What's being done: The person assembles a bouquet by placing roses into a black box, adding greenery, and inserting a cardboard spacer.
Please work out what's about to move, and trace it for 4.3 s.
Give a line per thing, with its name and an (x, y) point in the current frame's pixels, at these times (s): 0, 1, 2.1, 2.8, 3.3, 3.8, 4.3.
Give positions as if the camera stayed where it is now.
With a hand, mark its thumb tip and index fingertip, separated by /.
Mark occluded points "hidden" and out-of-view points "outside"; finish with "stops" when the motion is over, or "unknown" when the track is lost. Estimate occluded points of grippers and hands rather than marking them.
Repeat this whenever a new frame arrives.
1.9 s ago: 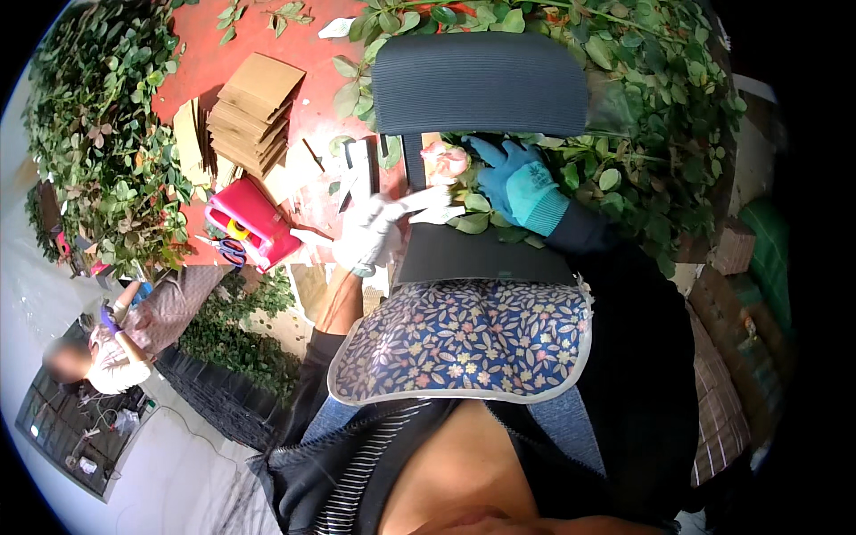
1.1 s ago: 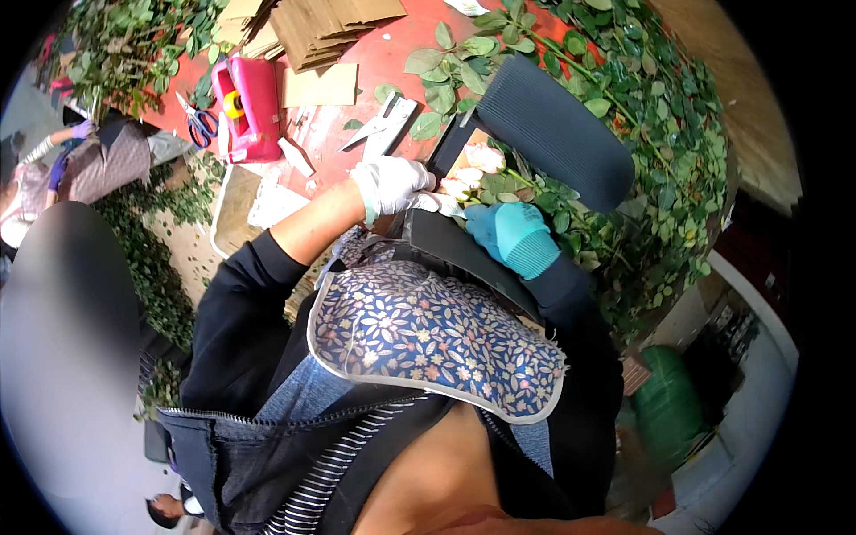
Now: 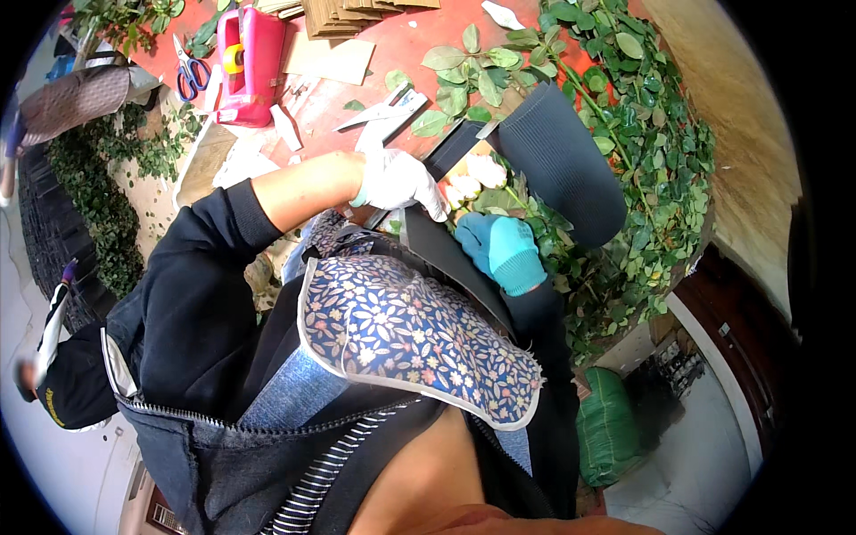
left hand: (396, 213)/(438, 211) (438, 202)/(432, 194) (447, 203)/(460, 197) (448, 199)/(470, 194) (466, 194)/(474, 179) (455, 199)/(467, 178) (447, 199)/(474, 185)
right hand: (461, 230)/(468, 227) (479, 213)/(484, 209) (506, 204)/(518, 189) (508, 190)/(511, 183) (507, 184)/(513, 180) (498, 181)/(507, 188) (502, 184)/(509, 185)

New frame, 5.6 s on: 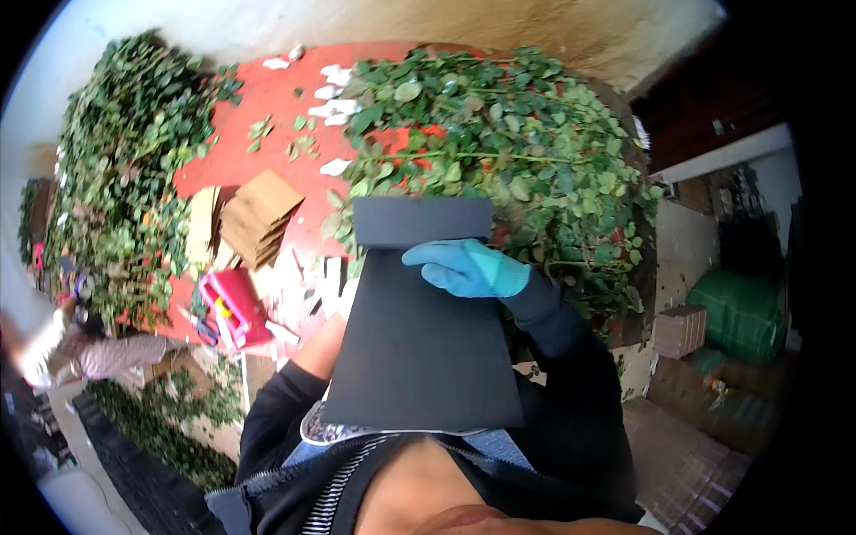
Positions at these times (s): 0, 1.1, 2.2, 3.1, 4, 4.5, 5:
black corrugated wrapping sheet: (423, 308) (440, 301) (460, 316) (455, 309) (446, 308) (439, 312) (433, 310)
brown cardboard spacer: (272, 197) (331, 271) (426, 288) (416, 287) (413, 288) stops
left hand: (395, 295)/(405, 282) (311, 285)/(307, 275) (407, 301)/(413, 276) (398, 321)/(389, 310) (398, 320)/(389, 296) (394, 319)/(382, 264) (404, 310)/(387, 252)
right hand: (437, 277)/(416, 252) (423, 304)/(417, 272) (411, 302)/(402, 282) (422, 309)/(403, 271) (424, 316)/(403, 279) stops

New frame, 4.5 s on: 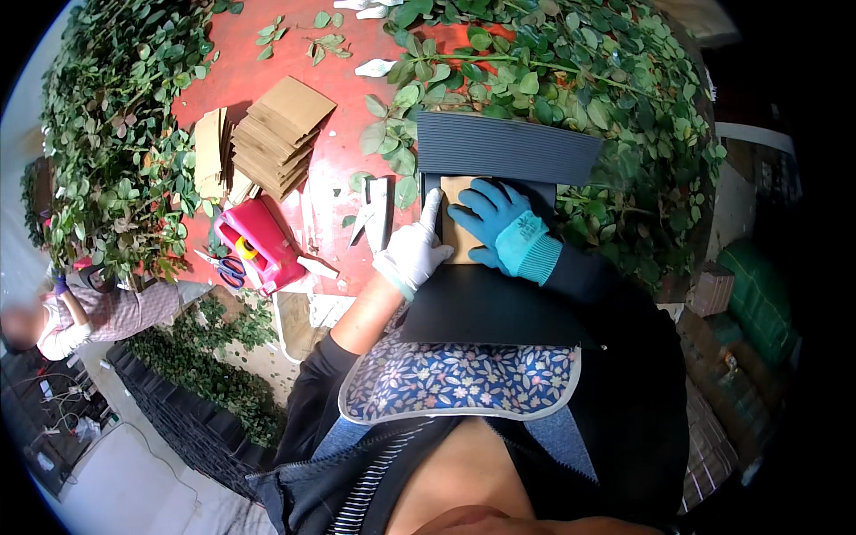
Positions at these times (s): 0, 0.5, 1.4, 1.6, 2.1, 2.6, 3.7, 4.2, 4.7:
black corrugated wrapping sheet: (498, 247) (492, 244) (505, 228) (507, 223) (503, 227) (502, 242) (503, 223) stops
brown cardboard spacer: (463, 221) (469, 221) (469, 216) (474, 216) (462, 219) (460, 210) (467, 205) (455, 194) (455, 194)
long-stemmed rose: (548, 64) (548, 64) (548, 64) (527, 61) (542, 63) (569, 251) (570, 258) stops
long-stemmed rose: hidden hidden hidden hidden hidden hidden outside (575, 216) (575, 231)
left hand: (446, 251)/(431, 187) (456, 240)/(436, 173) (454, 238)/(455, 186) (457, 236)/(463, 185) (444, 216)/(459, 195) (456, 244)/(461, 198) (463, 254)/(467, 203) (459, 239)/(434, 225) (457, 244)/(461, 235)
right hand: (477, 252)/(458, 209) (474, 249)/(460, 204) (524, 108)/(505, 69) (496, 63)/(493, 56) (583, 65)/(564, 45) (580, 257)/(571, 249) (469, 1)/outside (598, 218)/(570, 202) (592, 179)/(575, 151)

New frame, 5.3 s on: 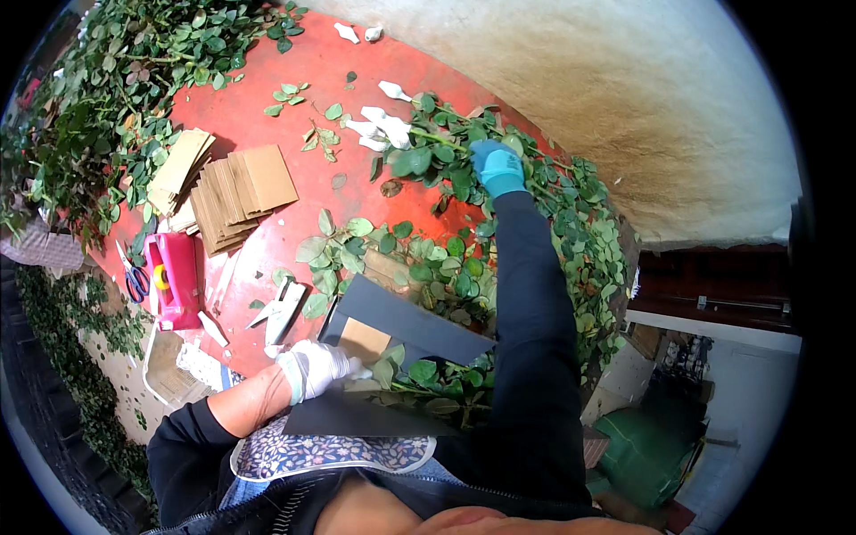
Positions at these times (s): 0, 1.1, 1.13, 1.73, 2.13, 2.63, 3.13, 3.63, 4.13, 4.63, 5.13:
long-stemmed rose: (481, 152) (455, 378) (457, 377) (448, 391) (448, 391) (448, 391) (448, 391) hidden hidden hidden hidden
long-stemmed rose: hidden hidden hidden (473, 215) (475, 172) (524, 176) (512, 270) (473, 356) (460, 364) (453, 369) (473, 379)
long-stemmed rose: hidden hidden hidden hidden hidden hidden hidden (487, 232) (487, 232) (487, 232) (505, 192)
left hand: (341, 378)/(357, 367) (349, 363)/(362, 354) (350, 364)/(360, 355) (349, 371)/(359, 361) (354, 372)/(360, 362) (357, 371)/(361, 362) (352, 368)/(362, 354) (354, 354)/(373, 343) (358, 344)/(352, 332) (348, 363)/(363, 342) (346, 366)/(362, 358)
right hand: (480, 155)/(479, 149) (468, 384)/(460, 369) (464, 383)/(457, 369) (493, 368)/(483, 341) (449, 177)/(458, 176) (526, 195)/(526, 179) (544, 306)/(540, 285) (482, 368)/(482, 351) (468, 382)/(465, 371) (464, 385)/(460, 375) (491, 200)/(496, 187)

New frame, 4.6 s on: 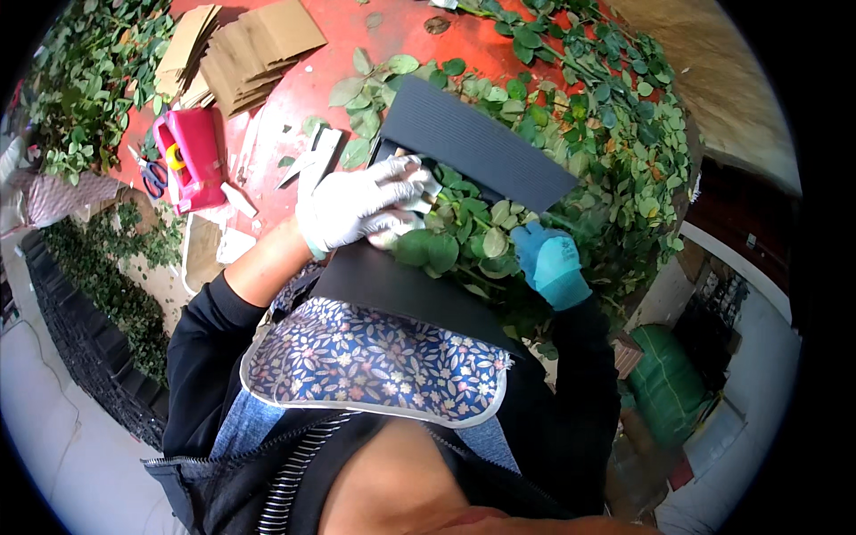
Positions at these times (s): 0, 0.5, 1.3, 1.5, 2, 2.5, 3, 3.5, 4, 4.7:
long-stemmed rose: (515, 230) (540, 242) (540, 242) (540, 242) (540, 242) hidden hidden hidden hidden hidden
long-stemmed rose: (562, 60) (566, 37) (597, 121) (635, 114) (599, 82) (555, 246) (533, 239) (526, 237) (514, 236) (493, 238)
white mesh bud sleeve: hidden hidden hidden hidden hidden hidden hidden (404, 205) (412, 201) (351, 206)
white mesh bud sleeve: outside outside (465, 46) outside (355, 56) (416, 165) (403, 177) stops
left hand: (393, 218)/(410, 190) (390, 220)/(410, 210) (388, 211)/(422, 178) (390, 209)/(424, 178) (406, 214)/(431, 182) (407, 214)/(426, 183) (397, 214)/(414, 184) (414, 206)/(413, 219) (398, 218)/(418, 196) (320, 188)/(321, 189)
right hand: (525, 252)/(521, 239) (551, 45)/(554, 33) (586, 118)/(591, 92) (614, 116)/(605, 87) (626, 103)/(614, 82) (568, 255)/(574, 227) (452, 218)/(462, 173) (434, 215)/(423, 184) (465, 211)/(460, 193) (453, 208)/(452, 186)

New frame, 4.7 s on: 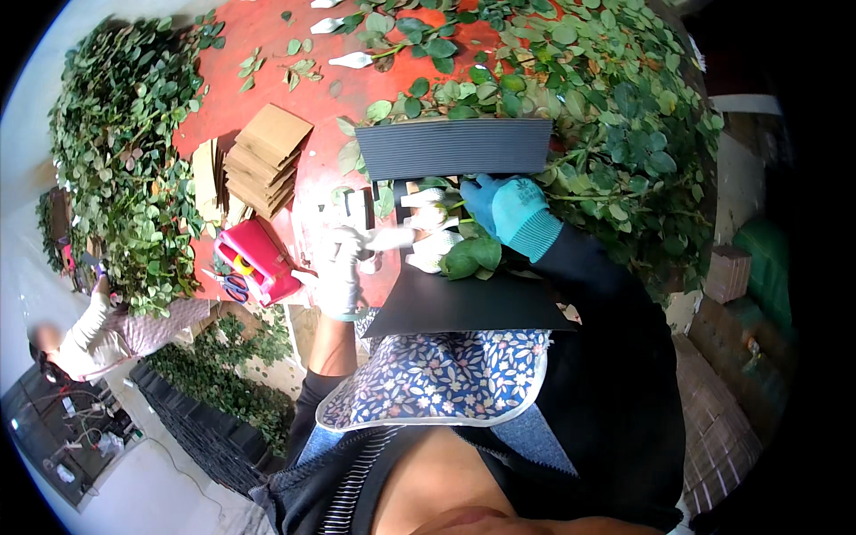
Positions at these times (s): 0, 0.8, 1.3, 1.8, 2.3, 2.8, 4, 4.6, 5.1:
long-stemmed rose: (522, 211) (521, 208) (523, 197) (523, 200) (507, 202) stops
white mesh bud sleeve: (388, 239) (374, 252) hidden hidden hidden hidden hidden hidden hidden
white mesh bud sleeve: (423, 198) (405, 210) (394, 217) hidden hidden hidden hidden hidden hidden
white mesh bud sleeve: (425, 261) (425, 261) (425, 261) (425, 261) (425, 261) (430, 259) (311, 323) hidden hidden
left hand: (358, 236)/(359, 236) (356, 223)/(359, 226) (367, 216)/(373, 219) (430, 247)/(424, 248) (320, 353)/(308, 347) (424, 255)/(429, 238) (354, 303)/(354, 291) (415, 257)/(422, 246) (417, 273)/(438, 267)
right hand: (479, 204)/(469, 186) (479, 211)/(468, 185) (481, 213)/(476, 206) (481, 236)/(483, 226) (502, 257)/(480, 233) (477, 254)/(487, 243) (484, 251)/(492, 245) (481, 254)/(491, 248) (478, 246)/(484, 231)

